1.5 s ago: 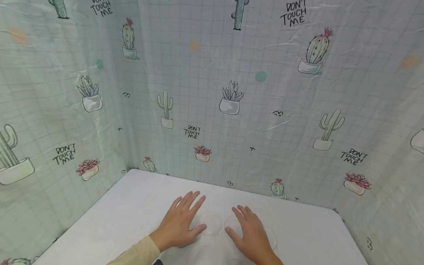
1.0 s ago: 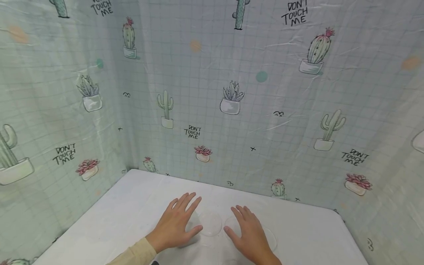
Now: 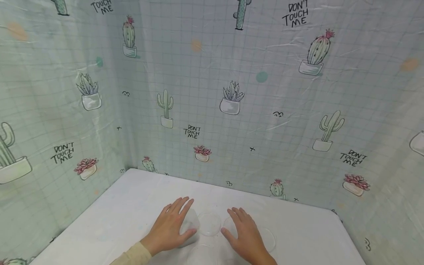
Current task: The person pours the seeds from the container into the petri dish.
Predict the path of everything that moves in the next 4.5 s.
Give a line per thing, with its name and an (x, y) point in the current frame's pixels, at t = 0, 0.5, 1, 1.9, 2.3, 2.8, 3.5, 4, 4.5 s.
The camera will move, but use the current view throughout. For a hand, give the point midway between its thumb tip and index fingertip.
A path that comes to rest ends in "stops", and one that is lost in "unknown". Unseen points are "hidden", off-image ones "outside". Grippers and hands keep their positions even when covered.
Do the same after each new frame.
translucent plastic seed container: (187, 226) (187, 226) (187, 226) (187, 226) (186, 225) (186, 224) (187, 220) (187, 218) (189, 215)
left hand: (193, 215) (191, 217) (189, 219) (184, 223) (183, 225) (184, 225) (183, 220) (183, 218) (184, 216)

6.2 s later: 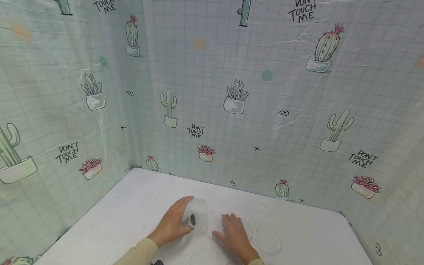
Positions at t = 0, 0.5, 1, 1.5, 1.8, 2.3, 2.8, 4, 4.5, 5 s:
translucent plastic seed container: (196, 215) (198, 214) (201, 214) (202, 215) (203, 215) (204, 215) (206, 214) (208, 214) stops
left hand: (192, 213) (195, 212) (196, 211) (199, 212) (201, 212) (201, 211) (204, 210) stops

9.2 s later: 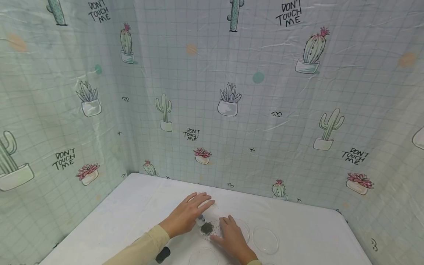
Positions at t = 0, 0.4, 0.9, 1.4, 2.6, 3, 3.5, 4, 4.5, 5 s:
translucent plastic seed container: (205, 215) (203, 213) (201, 211) (197, 210) (189, 209) (187, 210) (186, 212) (184, 213) stops
left hand: (204, 210) (201, 209) (198, 208) (193, 209) (184, 209) (183, 209) stops

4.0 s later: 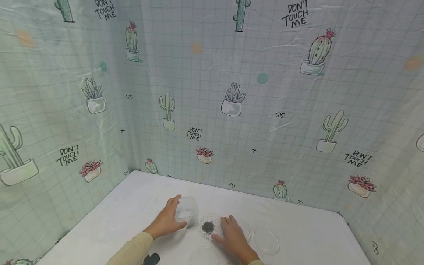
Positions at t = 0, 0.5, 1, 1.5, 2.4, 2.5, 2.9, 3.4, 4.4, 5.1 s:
left hand: (182, 209) (181, 210) (184, 210) (188, 210) (198, 221) (199, 222) (201, 230) (202, 246) (205, 262) outside

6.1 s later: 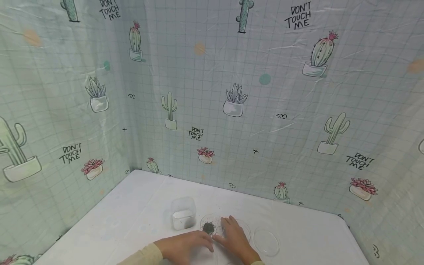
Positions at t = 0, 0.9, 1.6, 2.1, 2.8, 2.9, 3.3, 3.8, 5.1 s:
clear petri dish lid: (204, 252) (206, 238) (209, 233) (210, 232) (211, 229) stops
left hand: (205, 263) (208, 241) (211, 234) (212, 233) (214, 230) (214, 229) (216, 230) (216, 227) (197, 211)
right hand: (215, 229) (218, 228) (224, 226) (227, 226) (231, 229) (231, 229) (231, 231) (234, 231) (239, 236)

